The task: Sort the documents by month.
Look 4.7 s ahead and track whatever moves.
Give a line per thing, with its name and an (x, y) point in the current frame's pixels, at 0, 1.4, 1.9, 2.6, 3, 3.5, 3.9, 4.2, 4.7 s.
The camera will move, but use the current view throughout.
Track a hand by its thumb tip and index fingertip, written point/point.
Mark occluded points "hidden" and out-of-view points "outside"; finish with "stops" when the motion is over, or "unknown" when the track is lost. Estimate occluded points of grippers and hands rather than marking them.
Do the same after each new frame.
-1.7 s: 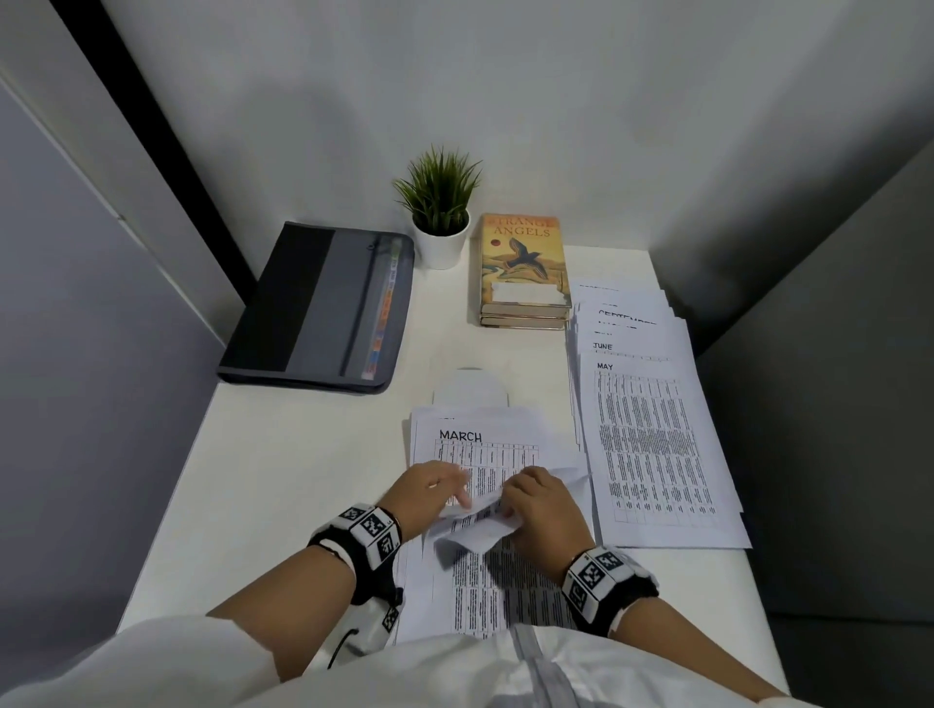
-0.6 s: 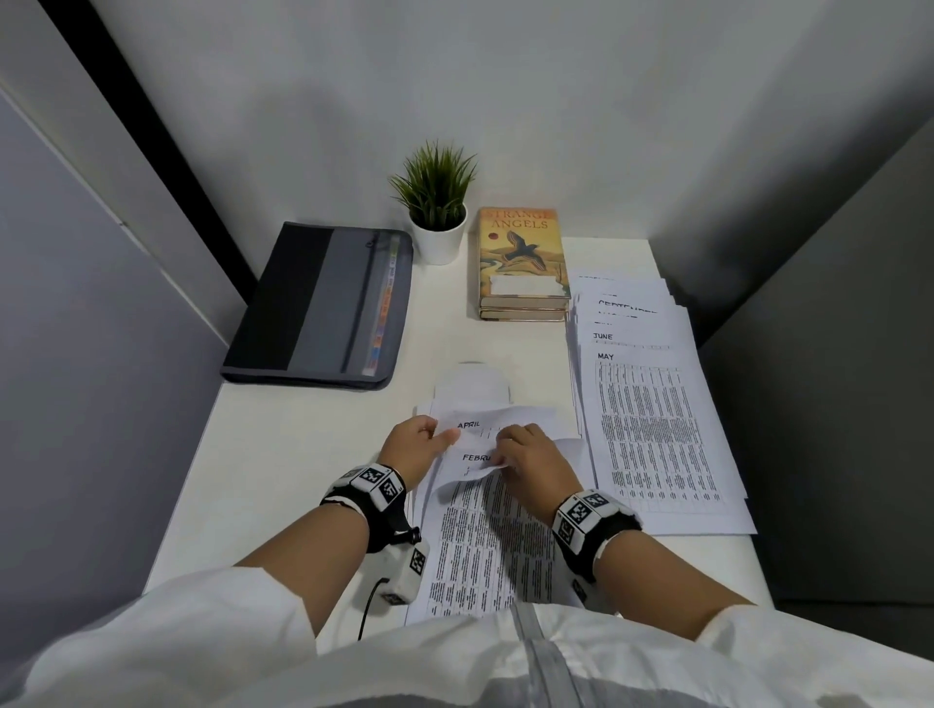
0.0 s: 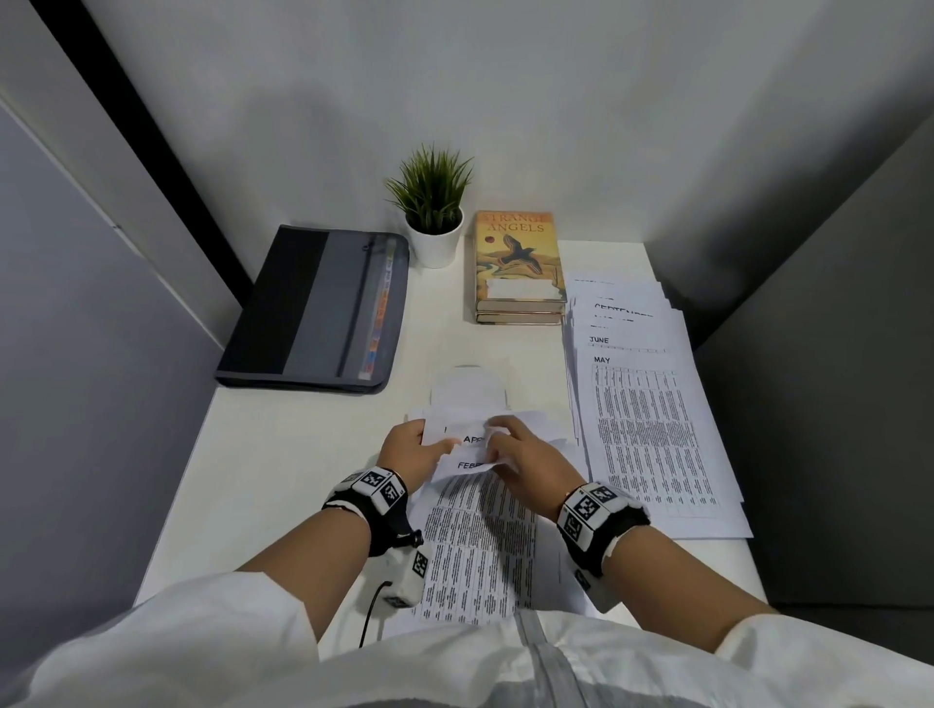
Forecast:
February document sheets: (482, 543) (471, 538) (469, 545) (469, 549) (469, 552) (465, 563) stops
left hand: (454, 439)/(451, 431) (419, 421)/(413, 417) (448, 442)/(438, 441) (452, 452)/(436, 439) (420, 436)/(400, 405) (445, 461)/(443, 447) (457, 455)/(445, 455) stops
right hand: (494, 464)/(493, 461) (505, 462)/(497, 455) (503, 469)/(494, 463) (505, 482)/(490, 473) (509, 487)/(495, 479) (520, 509)/(501, 498) (519, 493)/(489, 461) (516, 497)/(497, 482) (511, 495)/(492, 480)

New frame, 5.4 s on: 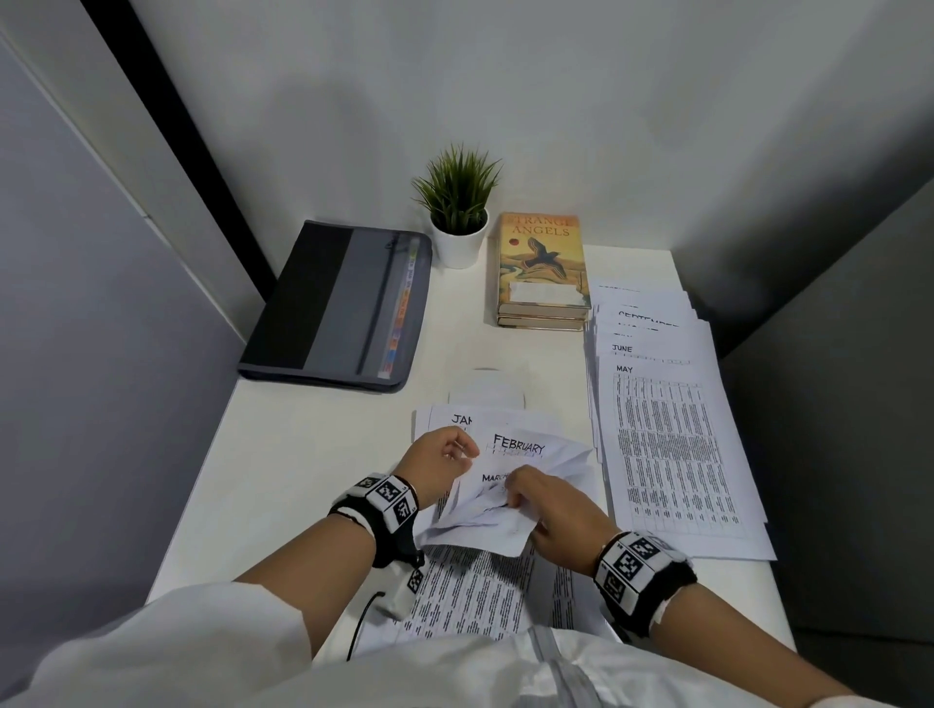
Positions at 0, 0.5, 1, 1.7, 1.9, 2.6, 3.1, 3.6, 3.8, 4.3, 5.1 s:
April document sheets: hidden hidden hidden (487, 480) (479, 427) (529, 328) (533, 406) (523, 399) (531, 389) (676, 460) (674, 467)
February document sheets: (477, 580) (478, 577) (479, 556) (509, 529) (509, 529) (509, 529) (509, 529) (509, 529) (509, 529) (509, 529) (514, 538)
left hand: (464, 461)/(475, 458) (480, 459)/(483, 446) (489, 457)/(480, 457) (454, 380)/(493, 403) (463, 338)/(502, 358) (455, 278)/(458, 262) (463, 406)/(455, 397) (454, 406)/(442, 388) (462, 385)/(453, 374) (475, 466)/(445, 415) (456, 458)/(455, 473)
right hand: (540, 525)/(516, 508) (537, 525)/(514, 507) (517, 490)/(509, 485) (520, 420)/(535, 418) (518, 372)/(523, 372) (603, 303)/(649, 265) (565, 431)/(570, 411) (554, 430)/(553, 419) (593, 401)/(591, 402) (738, 477)/(730, 474) (523, 442)/(515, 423)

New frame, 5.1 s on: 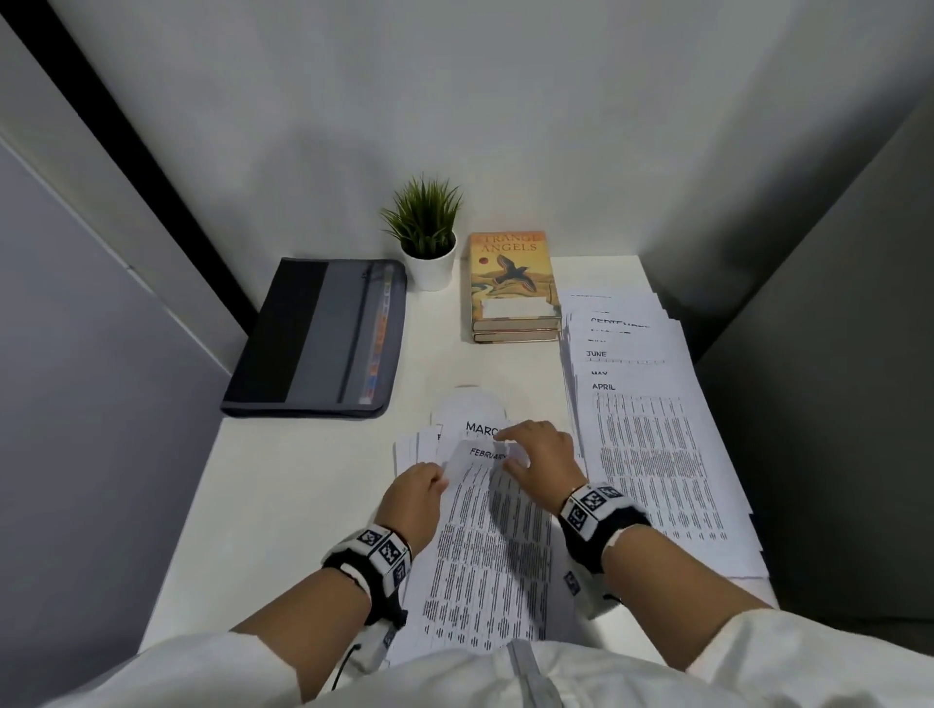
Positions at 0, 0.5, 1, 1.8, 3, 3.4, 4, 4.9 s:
February document sheets: (492, 549) (495, 566) (498, 565) (486, 567) (481, 579) (481, 576) (484, 569) (482, 566)
left hand: (440, 476)/(440, 492) (443, 498)/(457, 501) (438, 473)/(443, 447) (444, 468)/(446, 464) (442, 459)/(434, 471) (458, 471)/(449, 448) (448, 440)/(441, 448) (413, 457)/(389, 448)
right hand: (504, 455)/(495, 437) (507, 476)/(500, 483) (502, 457)/(515, 486) (499, 494)/(497, 481) (491, 512)/(490, 498) (495, 512)/(491, 498) (484, 485)/(478, 483) (492, 479)/(486, 476)

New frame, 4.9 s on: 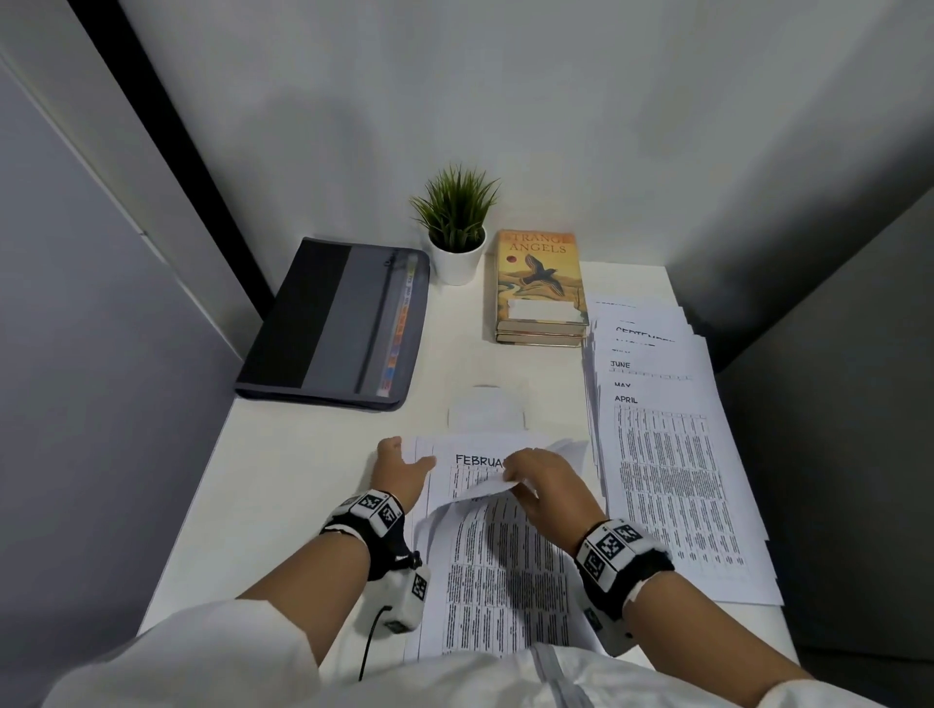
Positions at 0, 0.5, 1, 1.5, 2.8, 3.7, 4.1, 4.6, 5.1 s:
March document sheets: hidden hidden hidden (509, 449) (606, 456) (643, 463) (690, 509) (715, 521) (715, 521)
left hand: (431, 455)/(405, 444) (458, 454)/(455, 465) (455, 451)/(456, 456) (450, 411)/(485, 408) (465, 392)/(451, 355) (490, 434)/(486, 422) (473, 469)/(477, 447) (472, 470)/(488, 480) (469, 491)/(476, 494)
right hand: (514, 486)/(508, 482) (507, 487)/(503, 483) (502, 481)/(500, 483) (514, 450)/(509, 444) (583, 418)/(592, 396) (681, 443)/(674, 433) (737, 509)/(738, 507) (521, 480)/(512, 463) (515, 501)/(515, 496)

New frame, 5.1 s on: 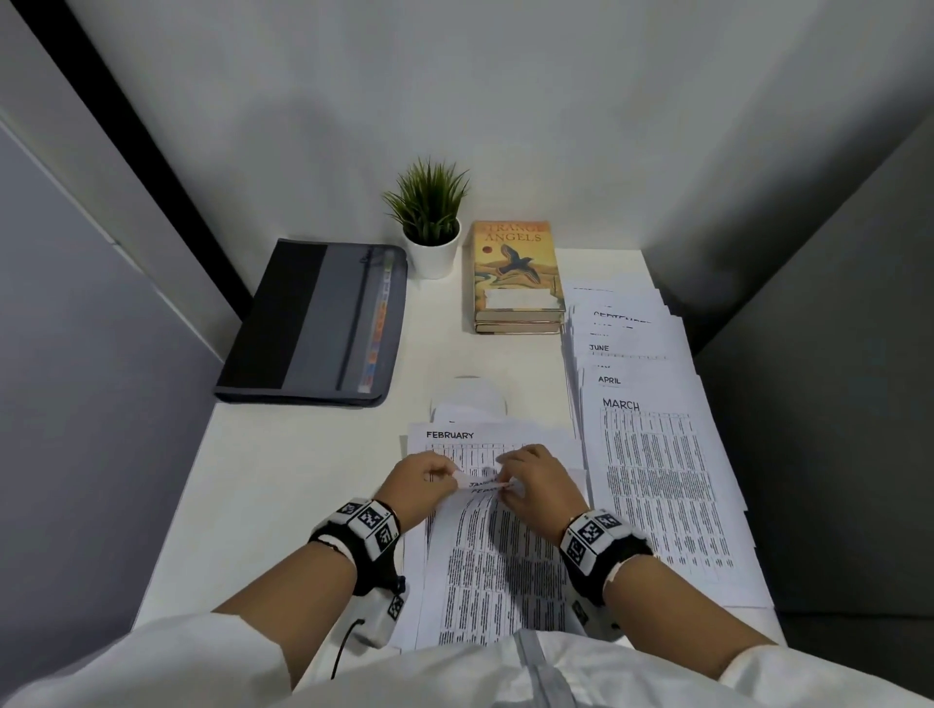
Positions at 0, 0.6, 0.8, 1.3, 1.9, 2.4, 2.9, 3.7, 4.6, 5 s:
February document sheets: (498, 565) (492, 540) (492, 539) (493, 536) (485, 515) (474, 590) (521, 332) (553, 456) (672, 508) (701, 551)
January document sheets: hidden hidden hidden hidden hidden hidden (490, 572) (490, 572) (509, 536) (491, 477)
left hand: (452, 480)/(459, 482) (467, 468)/(457, 474) (452, 423)/(454, 432) (460, 447)/(470, 459) (438, 397)/(454, 395) (463, 372)/(464, 352) (441, 222)/(444, 216) (449, 406)/(448, 398) (462, 472)/(439, 453) (445, 402)/(436, 381)
right hand: (498, 487)/(498, 482) (496, 461)/(493, 453) (493, 464)/(489, 464) (511, 470)/(499, 468) (509, 456)/(498, 451) (521, 398)/(513, 392) (587, 287)/(692, 215) (561, 427)/(559, 438) (698, 492)/(721, 477) (542, 457)/(589, 417)

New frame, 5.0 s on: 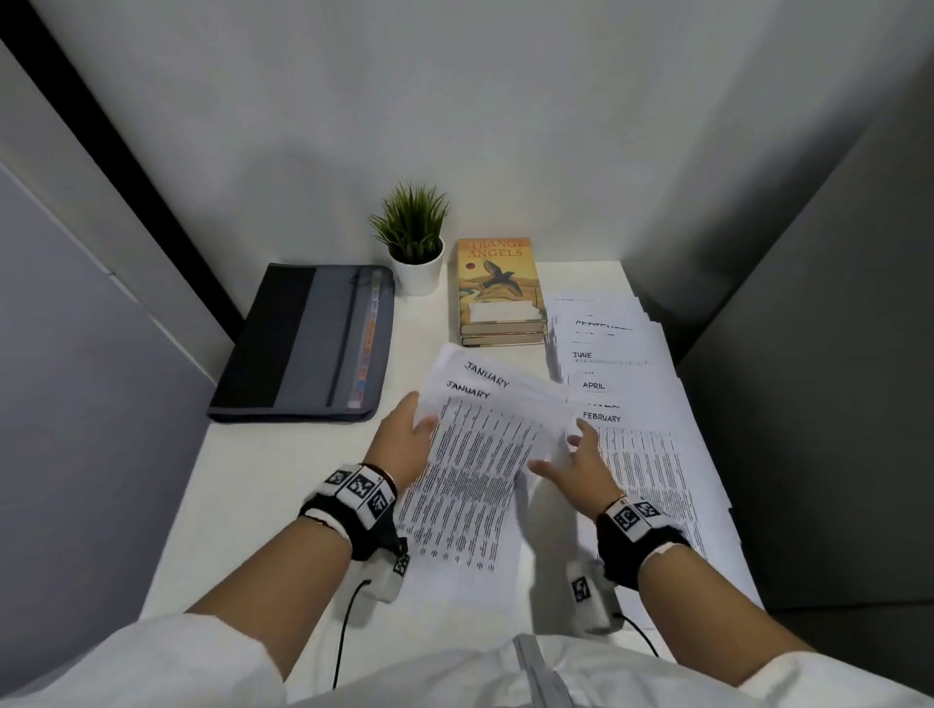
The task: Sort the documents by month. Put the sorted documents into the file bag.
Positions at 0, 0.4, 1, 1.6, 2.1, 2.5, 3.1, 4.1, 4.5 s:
grey and black file bag: (306, 342) (306, 342) (306, 342) (307, 342) (335, 404) (402, 474) (457, 515) (439, 507) (436, 513)
January document sheets: (470, 477) (483, 330) (483, 405) (632, 512) (641, 529) (638, 517) stops
left hand: (431, 412)/(421, 392) (402, 345)/(390, 322) (423, 412)/(401, 386) (343, 436)/(326, 394) (379, 467)/(383, 461) (498, 526)/(491, 519) (398, 453)/(411, 413) (375, 515)/(380, 494) (377, 548)/(386, 511)
right hand: (527, 462)/(573, 422) (535, 341)/(537, 321) (509, 423)/(515, 405) (662, 504)/(667, 496) (673, 490)/(701, 471) (505, 458)/(500, 501) (556, 466)/(541, 463) (700, 623)/(780, 606) (699, 628)/(762, 613)

